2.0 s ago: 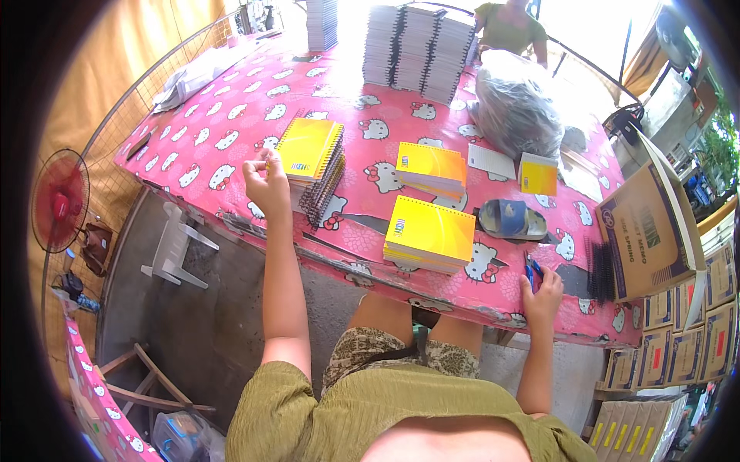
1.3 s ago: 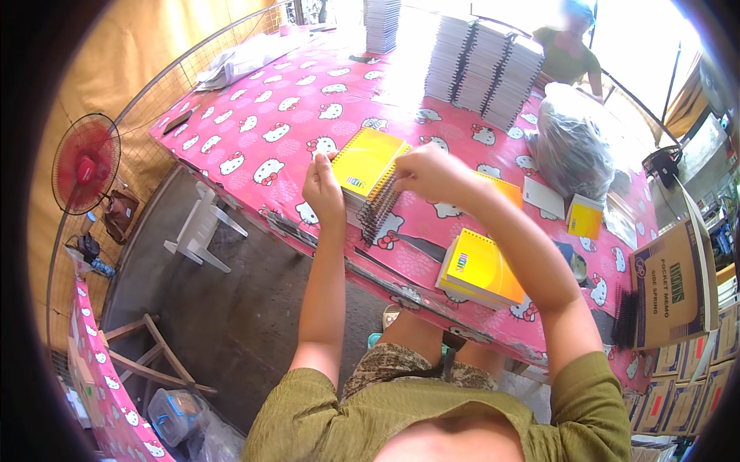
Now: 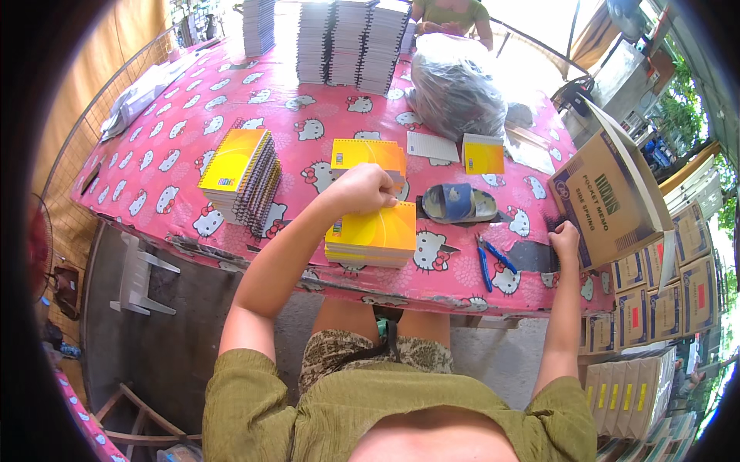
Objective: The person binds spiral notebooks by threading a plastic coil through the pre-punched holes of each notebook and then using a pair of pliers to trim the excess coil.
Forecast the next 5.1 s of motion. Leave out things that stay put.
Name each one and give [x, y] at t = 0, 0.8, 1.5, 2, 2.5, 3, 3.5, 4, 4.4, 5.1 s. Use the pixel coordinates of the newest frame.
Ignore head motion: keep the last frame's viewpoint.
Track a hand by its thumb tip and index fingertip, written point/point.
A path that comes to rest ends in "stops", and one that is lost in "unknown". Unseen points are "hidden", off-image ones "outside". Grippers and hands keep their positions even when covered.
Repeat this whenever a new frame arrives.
blue slide sandal: [458, 204] [458, 204] [458, 204] [458, 204] [458, 204] [458, 204] [508, 198] [443, 186] [459, 167] [467, 212]
yellow notebook: [372, 225] [375, 220] [386, 224] [383, 223] [384, 221] [399, 219] [400, 222] [397, 226] [398, 219] [364, 174]
black spiral coil: [560, 230] [457, 216] [447, 214] [443, 216] [446, 218] [464, 227] [461, 230] [434, 220] [420, 211] [394, 165]
left hand: [390, 203]/[387, 198] [395, 194]/[395, 191] [397, 205]/[397, 198] [402, 208]/[400, 199] [396, 209]/[391, 198] [411, 218]/[405, 205] [422, 223]/[404, 204] [402, 211]/[391, 163] [370, 200]/[358, 172] [382, 213]/[377, 207]
right hand: [552, 231]/[557, 231] [461, 224]/[461, 213] [451, 214]/[450, 202] [450, 208]/[437, 202] [430, 219]/[442, 199] [491, 187]/[491, 172] [485, 210]/[481, 178] [456, 206]/[447, 170] [450, 192]/[435, 158] [479, 256]/[500, 233]

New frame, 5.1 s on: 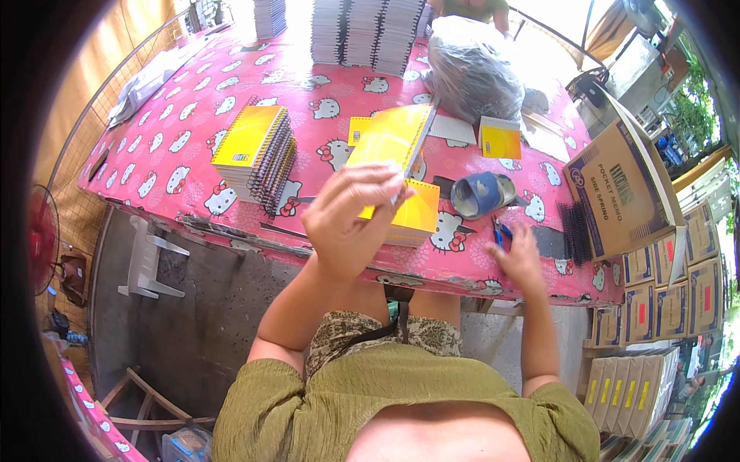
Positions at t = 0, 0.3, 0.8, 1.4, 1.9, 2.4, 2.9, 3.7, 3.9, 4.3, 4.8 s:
blue-handled pliers: [501, 233] [468, 259] [426, 258] [485, 240] stops
blue slide sandal: [483, 194] [483, 194] [483, 194] [483, 194] [483, 194] [483, 194] [483, 194] [483, 194] [484, 195] [483, 180] [452, 160]
yellow notebook: [391, 144] [402, 192] [411, 192] [248, 137] [250, 129] stops
yellow notebook: [410, 208] [410, 208] [410, 208] [410, 208] [410, 208] [397, 198] [408, 197] [402, 196] [412, 194] [414, 199] [422, 193]
black spiral coil: [420, 139] [422, 199] [430, 195] [269, 133] stops
black spiral coil: hidden hidden hidden hidden [565, 219] [529, 199] [462, 191] [454, 199] [457, 203] [463, 206] [438, 182]
left hand: [403, 190]/[398, 183] [411, 225]/[403, 215] [402, 221]/[405, 220] [270, 101]/[276, 92] [321, 97]/[322, 81] [414, 180]/[412, 175] [426, 189]/[420, 176] [416, 193]/[412, 177] [428, 197]/[419, 176] [439, 202]/[419, 182] [416, 184]/[405, 158]
right hand: [494, 240]/[514, 218] [465, 273]/[470, 249] [445, 255]/[420, 258] [556, 202]/[571, 199] [553, 215]/[560, 214] [528, 197]/[529, 188] [468, 187]/[471, 175] [512, 179]/[508, 161] [508, 203]/[503, 181] [480, 195]/[480, 167] [469, 176]/[469, 155]

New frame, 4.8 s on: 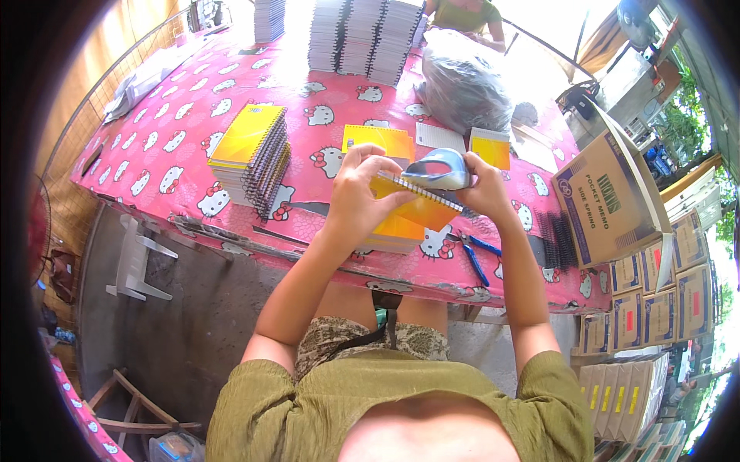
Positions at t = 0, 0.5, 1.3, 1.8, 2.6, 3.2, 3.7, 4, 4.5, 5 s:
blue-handled pliers: [473, 248] [473, 248] [447, 268] [413, 272] [459, 247] stops
blue slide sandal: [439, 171] [430, 164] [462, 196] stops
yellow notebook: [410, 202] [404, 200] [383, 206] [386, 206] [245, 134] stops
yellow notebook: [394, 228] [394, 228] [394, 228] [394, 228] [394, 228] [379, 219] [392, 215] [395, 210] [392, 203] [394, 204]
black spiral coil: [425, 193] [411, 185] [406, 212] [408, 208] [264, 139] stops
black spiral coil: hidden hidden hidden hidden [553, 226] [502, 211] [447, 208] [445, 206] [433, 203] [437, 206]
left hand: [404, 194]/[394, 169] [366, 192]/[364, 171] [396, 242]/[395, 230] [388, 231]/[387, 235] [213, 143]/[208, 144] [395, 205]/[397, 196] [408, 203]/[414, 192] [418, 204]/[414, 198] [412, 203]/[408, 187] [411, 206]/[406, 192]
right hand: [456, 187]/[457, 167] [449, 180]/[450, 160] [443, 279]/[450, 255] [430, 263]/[403, 268] [531, 217]/[545, 219] [492, 211]/[497, 206] [446, 214]/[447, 202] [445, 206]/[441, 201] [430, 202]/[437, 194] [428, 203]/[438, 197]

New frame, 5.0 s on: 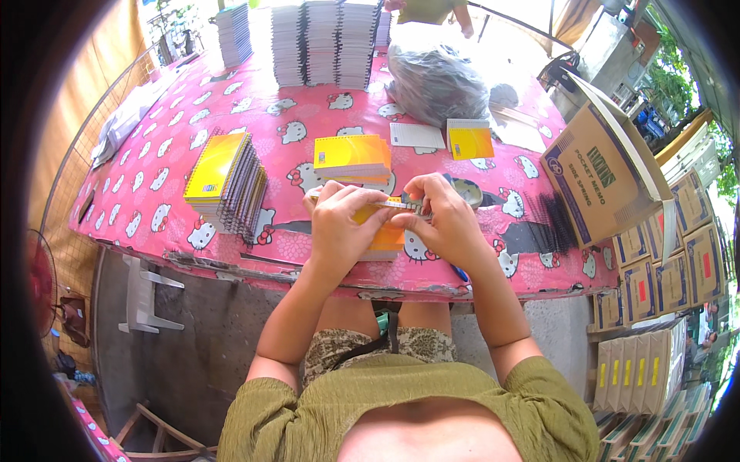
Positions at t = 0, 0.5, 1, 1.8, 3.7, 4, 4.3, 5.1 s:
blue-handled pliers: [460, 274] [460, 274] [460, 274] [460, 274] [397, 262] [459, 241] [447, 240] [463, 246]
blue slide sandal: [459, 191] [459, 191] [443, 169] [401, 166] [430, 183] stops
yellow notebook: [365, 214] [363, 222] [369, 217] [372, 219] [373, 210] [209, 135] [214, 169] [213, 164]
yellow notebook: hidden hidden [374, 241] [374, 241] [374, 241] [374, 241] [374, 241] [368, 224]
black spiral coil: [413, 208] [399, 212] [437, 216] [406, 201] [394, 209] [223, 116] [231, 170] [231, 165]
left hand: [387, 211]/[380, 198] [386, 221]/[378, 210] [384, 216]/[369, 198] [362, 203]/[346, 177] [368, 231]/[370, 226] [197, 86]/[197, 71] [240, 113]/[245, 110] [375, 203]/[380, 170]
right hand: [403, 206]/[413, 198] [401, 216]/[407, 212] [465, 187]/[467, 172] [422, 190]/[409, 164] [414, 255]/[397, 261] [460, 247]/[472, 235] [423, 240]/[432, 232] [387, 221]/[399, 217]

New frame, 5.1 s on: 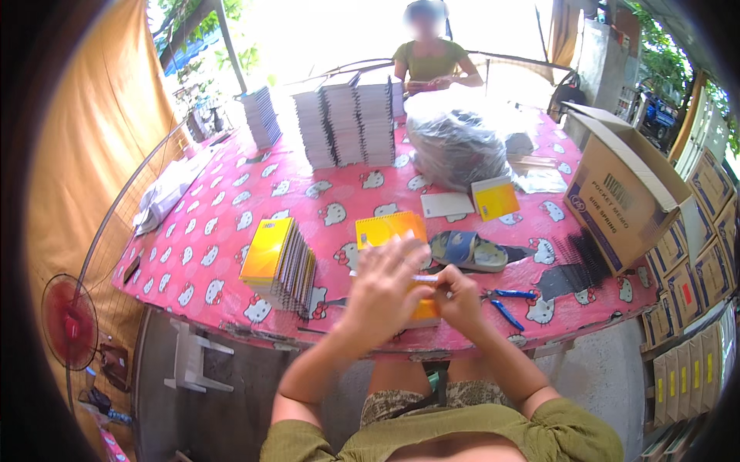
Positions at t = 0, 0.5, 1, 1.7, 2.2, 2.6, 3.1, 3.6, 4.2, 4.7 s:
blue slide sandal: [467, 251] [467, 251] [467, 251] [467, 251] [467, 251] [467, 251] [467, 251] [524, 244] [440, 245] [478, 250]
yellow notebook: [414, 293] [398, 287] [404, 284] [416, 283] [413, 289] [411, 292] [408, 296] [418, 294] [423, 293] [416, 292]
black spiral coil: hidden [566, 258] [491, 259] [455, 273] [460, 283] [459, 285] [458, 290] [469, 289] [426, 279] [417, 275]
left hand: [418, 278]/[419, 249] [433, 283]/[437, 268] [433, 276]/[433, 273] [439, 279]/[436, 277] [430, 287]/[426, 278] [430, 291]/[425, 275] [428, 295]/[420, 284] [433, 293]/[418, 276] [395, 286]/[386, 267] [388, 284]/[380, 272]
right hand: [431, 289]/[441, 285] [548, 267]/[556, 259] [499, 262]/[499, 252] [453, 272]/[454, 273] [457, 288]/[453, 272] [450, 282]/[454, 276] [465, 262]/[470, 254] [485, 265]/[480, 244] [454, 264]/[448, 246] [498, 267]/[505, 241]

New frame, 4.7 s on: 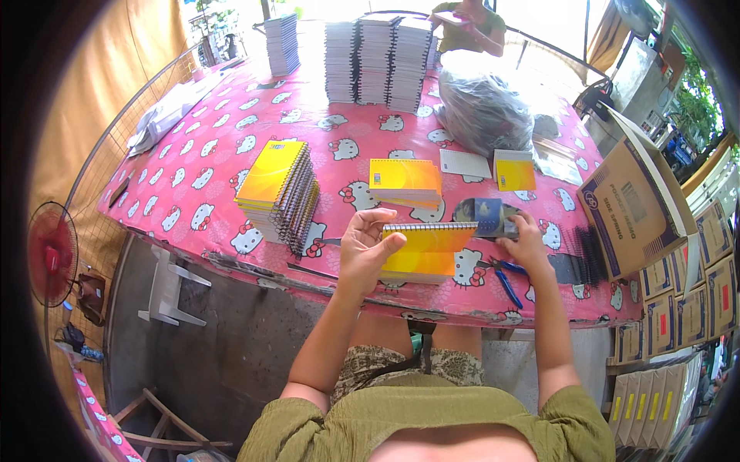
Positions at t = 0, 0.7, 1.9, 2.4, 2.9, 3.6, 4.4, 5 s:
blue-handled pliers: [503, 273] [487, 291] [503, 275] [522, 278] stops
yellow notebook: [425, 245] [419, 240] [272, 165] [275, 171] stops
yellow notebook: [416, 266] [416, 266] [416, 266] [416, 266] [432, 247] [438, 254] [430, 250] [432, 252]
black spiral coil: [430, 226] [442, 246] [294, 169] [295, 177] stops
left hand: [398, 231]/[390, 217] [425, 278]/[428, 274] [235, 172]/[233, 183] [234, 181]/[227, 176] [430, 234]/[440, 220] [446, 246]/[445, 239] [449, 244]/[444, 231] [448, 255]/[436, 235]
right hand: [502, 239]/[514, 215] [483, 301]/[489, 281] [495, 285]/[512, 270] [456, 241]/[464, 234] [442, 249]/[456, 238] [487, 259]/[487, 244] [472, 249]/[475, 237] [505, 237]/[509, 215]

